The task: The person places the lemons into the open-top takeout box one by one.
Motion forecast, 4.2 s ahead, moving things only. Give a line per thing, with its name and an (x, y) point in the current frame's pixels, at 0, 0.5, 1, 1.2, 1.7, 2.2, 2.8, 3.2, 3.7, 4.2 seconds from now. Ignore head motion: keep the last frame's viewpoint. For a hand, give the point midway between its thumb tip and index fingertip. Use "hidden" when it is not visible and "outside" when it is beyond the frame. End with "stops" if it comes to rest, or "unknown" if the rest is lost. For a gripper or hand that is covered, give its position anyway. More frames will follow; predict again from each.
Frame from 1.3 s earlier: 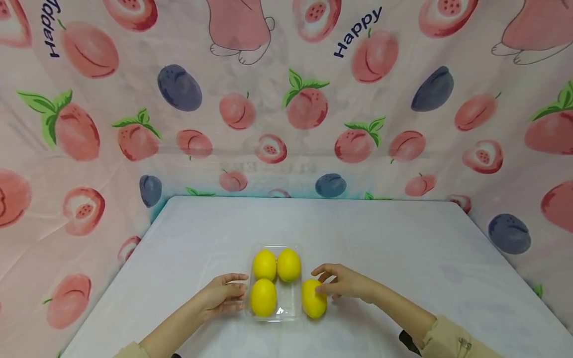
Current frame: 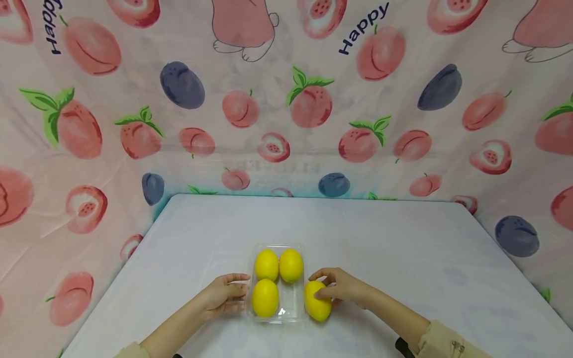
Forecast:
yellow lemon: (317, 301) (321, 296) (322, 289) (321, 287) (317, 282) (309, 281) (293, 289) (290, 297) (297, 298) (312, 297)
clear plastic takeout box: (278, 284) (278, 284) (278, 284) (278, 284) (278, 284) (278, 284) (278, 284) (278, 284) (283, 284) (299, 284)
left hand: (251, 284) (251, 284) (251, 283) (251, 283) (252, 283) (251, 283) (251, 283) (251, 282) (257, 280) (273, 279)
right hand: (314, 288) (318, 283) (320, 276) (319, 273) (316, 269) (306, 268) (290, 279) (288, 289) (294, 285) (338, 264)

